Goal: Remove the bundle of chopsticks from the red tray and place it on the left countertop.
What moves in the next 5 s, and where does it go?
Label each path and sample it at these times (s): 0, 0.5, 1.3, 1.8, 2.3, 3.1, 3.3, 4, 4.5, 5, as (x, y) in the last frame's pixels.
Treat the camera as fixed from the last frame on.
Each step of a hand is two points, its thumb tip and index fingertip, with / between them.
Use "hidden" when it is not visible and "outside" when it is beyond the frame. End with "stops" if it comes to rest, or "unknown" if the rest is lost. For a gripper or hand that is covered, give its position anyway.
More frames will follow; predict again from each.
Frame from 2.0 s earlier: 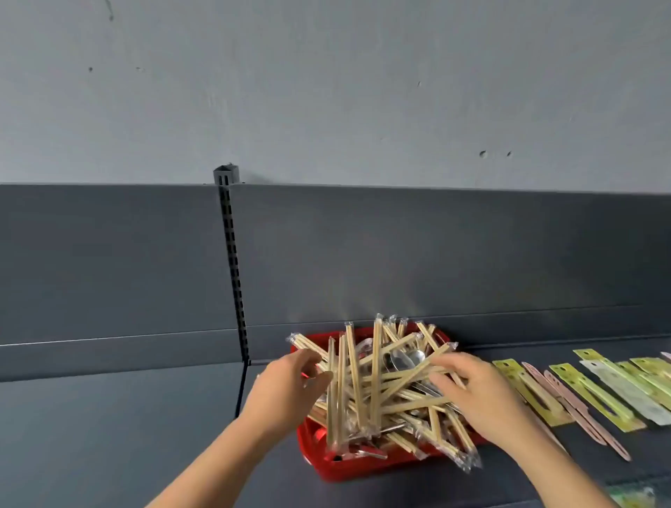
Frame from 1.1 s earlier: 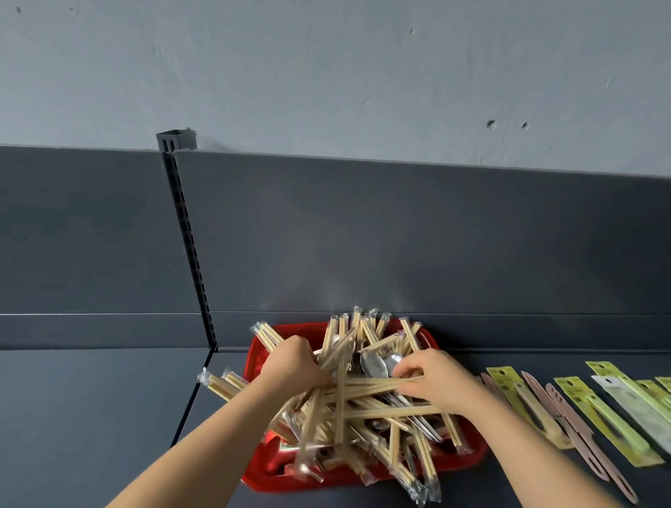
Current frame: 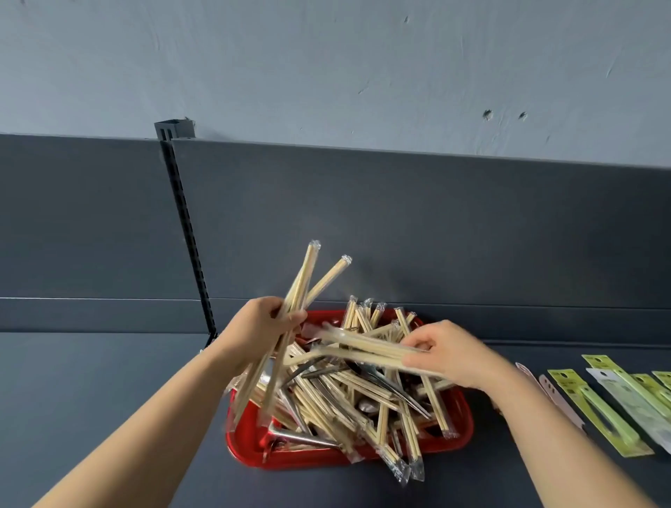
bundle of wrapped chopsticks: (283, 327) (173, 345) outside outside outside outside stops
bundle of wrapped chopsticks: (377, 349) (273, 306) outside outside outside outside stops
bunch of metal spoons: hidden hidden hidden hidden hidden hidden hidden (193, 383) (312, 334) (322, 334)
bunch of metal spoons: hidden hidden hidden hidden hidden hidden hidden (367, 359) (367, 359) (379, 351)
left hand: (304, 310)/(297, 327) (196, 320)/(193, 340) outside outside outside outside outside (161, 393)/(177, 385) (309, 384)/(300, 362) (313, 333)/(307, 342)
right hand: (399, 363)/(393, 358) (288, 326)/(286, 325) outside outside outside outside outside outside (390, 377)/(406, 370) (398, 367)/(405, 379)

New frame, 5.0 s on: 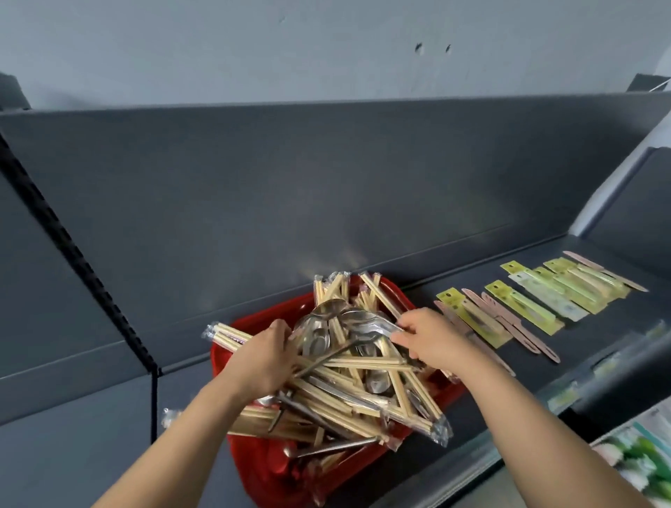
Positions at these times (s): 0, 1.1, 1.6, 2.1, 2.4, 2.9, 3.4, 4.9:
bunch of metal spoons: (306, 330) (219, 374) (128, 398) outside outside outside stops
bunch of metal spoons: (372, 327) (291, 378) (263, 358) (3, 480) outside (41, 480) stops
left hand: (295, 332)/(291, 344) (209, 401)/(214, 431) (124, 442)/(140, 463) outside outside outside (98, 419)/(107, 402) (311, 321)/(294, 325)
right hand: (391, 335)/(404, 345) (295, 415)/(312, 398) (261, 375)/(287, 383) (28, 506)/outside outside (32, 505)/(73, 457) (332, 396)/(343, 366) (378, 341)/(384, 339)

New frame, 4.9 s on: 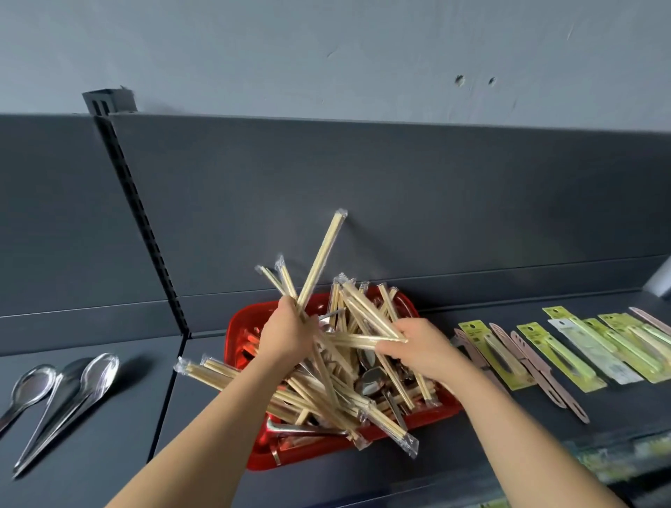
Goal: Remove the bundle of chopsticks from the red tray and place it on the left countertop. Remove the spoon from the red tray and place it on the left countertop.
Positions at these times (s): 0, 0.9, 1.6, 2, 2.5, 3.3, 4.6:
bundle of wrapped chopsticks: (309, 309) (369, 325) (325, 287) outside outside outside outside
bundle of wrapped chopsticks: (375, 323) (414, 328) (390, 282) (92, 314) outside outside outside
left hand: (316, 315)/(300, 315) (387, 335)/(351, 316) (333, 275)/(330, 294) (44, 354)/(33, 382) outside outside outside
right hand: (374, 346)/(383, 347) (408, 345)/(414, 349) (393, 305)/(390, 313) (176, 336)/(183, 344) outside outside outside

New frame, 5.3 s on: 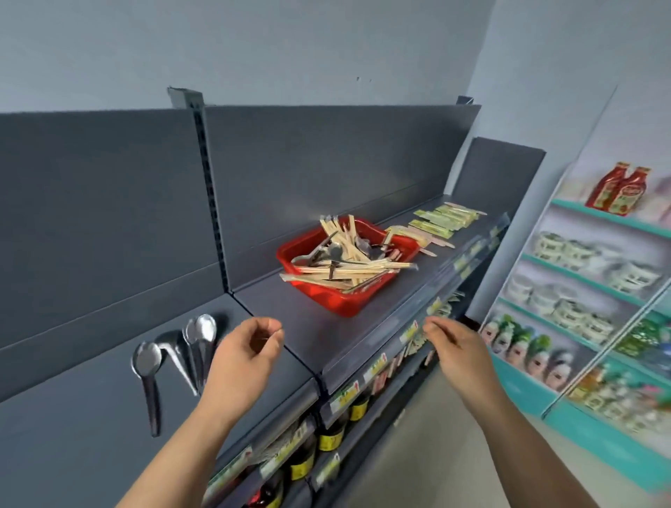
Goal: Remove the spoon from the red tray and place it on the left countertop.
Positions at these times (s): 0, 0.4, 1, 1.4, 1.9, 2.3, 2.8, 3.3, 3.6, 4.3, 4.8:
bunch of metal spoons: hidden (339, 243) (333, 251) (338, 254) (327, 261) (328, 242) (337, 220) (332, 238) (323, 247) (316, 214) (195, 325)
bunch of metal spoons: hidden hidden hidden hidden (372, 238) (372, 245) (368, 215) (355, 238) (352, 237) (339, 203) (237, 280)
left hand: (278, 332)/(281, 333) (334, 260)/(334, 257) (336, 259)/(332, 257) (342, 256)/(332, 245) (331, 250)/(322, 250) (325, 227)/(325, 229) (331, 203)/(332, 212) (346, 224)/(332, 235) (340, 236)/(320, 237) (323, 194)/(312, 207) (206, 292)/(195, 314)
right hand: (430, 323)/(423, 315) (423, 258)/(416, 256) (385, 235)/(381, 235) (378, 248)/(377, 244) (378, 238)/(383, 244) (385, 244)/(380, 247) (391, 211)/(382, 211) (376, 240)/(370, 238) (361, 239)/(376, 242) (355, 208)/(366, 216) (264, 279)/(277, 283)

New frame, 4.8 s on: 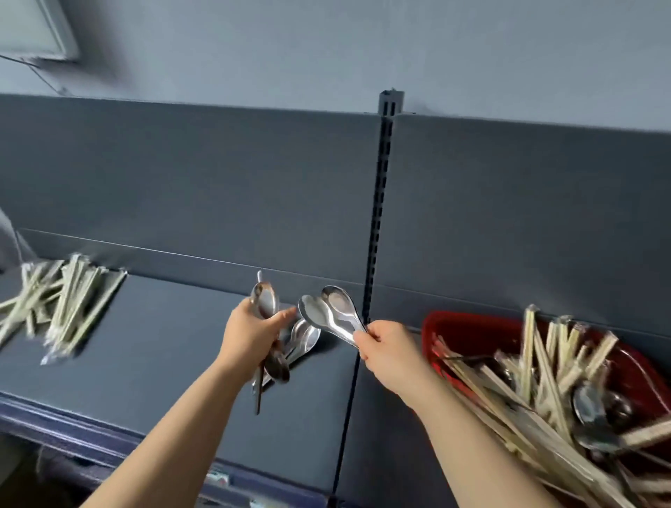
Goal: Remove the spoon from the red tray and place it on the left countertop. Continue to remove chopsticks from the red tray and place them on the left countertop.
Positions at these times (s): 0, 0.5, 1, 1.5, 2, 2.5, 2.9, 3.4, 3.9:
bunch of metal spoons: (266, 330) (253, 342) (248, 341) stops
bunch of metal spoons: (335, 316) (300, 340) (317, 359) stops
bundle of wrapped chopsticks: hidden (448, 397) (448, 397) (448, 397) (468, 388) (480, 368) (481, 337) (507, 378) (504, 338)
bundle of wrapped chopsticks: hidden (476, 408) (476, 408) (476, 408) (541, 430) (583, 386) (661, 370) (597, 376) (597, 340)
left hand: (297, 308)/(269, 321) (270, 330)/(260, 316) (265, 324)/(255, 302) (398, 331)/(397, 314) (452, 347)/(439, 342) (465, 318)/(473, 325) (486, 272)/(480, 296) (549, 375)/(508, 341) (531, 318)/(533, 321)
right hand: (359, 337)/(365, 353) (321, 352)/(313, 369) (324, 352)/(342, 340) (489, 350)/(490, 336) (531, 445)/(535, 412) (619, 424)/(600, 401) outside/(664, 383) (621, 405)/(606, 388) (623, 378)/(612, 363)

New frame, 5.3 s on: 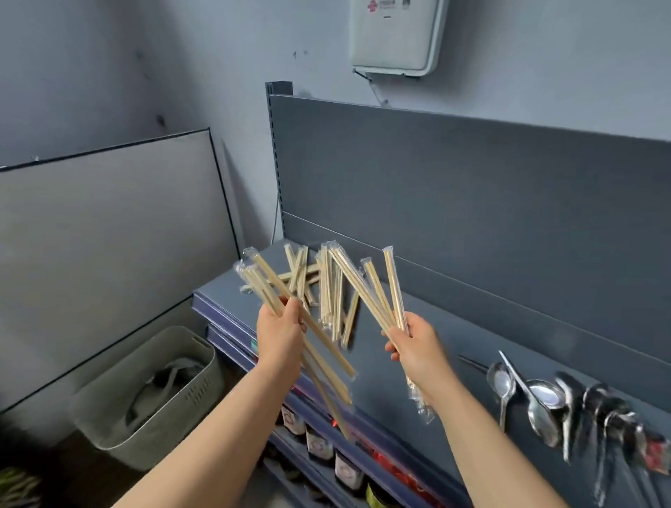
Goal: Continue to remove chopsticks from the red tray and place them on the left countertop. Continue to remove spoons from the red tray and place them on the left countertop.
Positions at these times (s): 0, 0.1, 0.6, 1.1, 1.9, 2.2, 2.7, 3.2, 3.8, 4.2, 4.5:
bundle of wrapped chopsticks: (296, 325) (289, 311) (303, 301) (306, 309) (320, 293) (320, 293) hidden hidden hidden hidden hidden
bundle of wrapped chopsticks: (383, 309) (378, 305) (359, 300) (361, 316) (357, 305) (357, 305) hidden hidden hidden hidden hidden
left hand: (293, 298)/(297, 303) (287, 286)/(290, 289) (301, 263)/(301, 269) (303, 276)/(287, 270) (352, 302)/(356, 299) (467, 404)/(472, 407) outside outside outside outside outside
right hand: (393, 328)/(386, 331) (383, 317)/(376, 318) (356, 292)/(349, 289) (349, 302)/(365, 296) (444, 373)/(441, 376) outside unknown

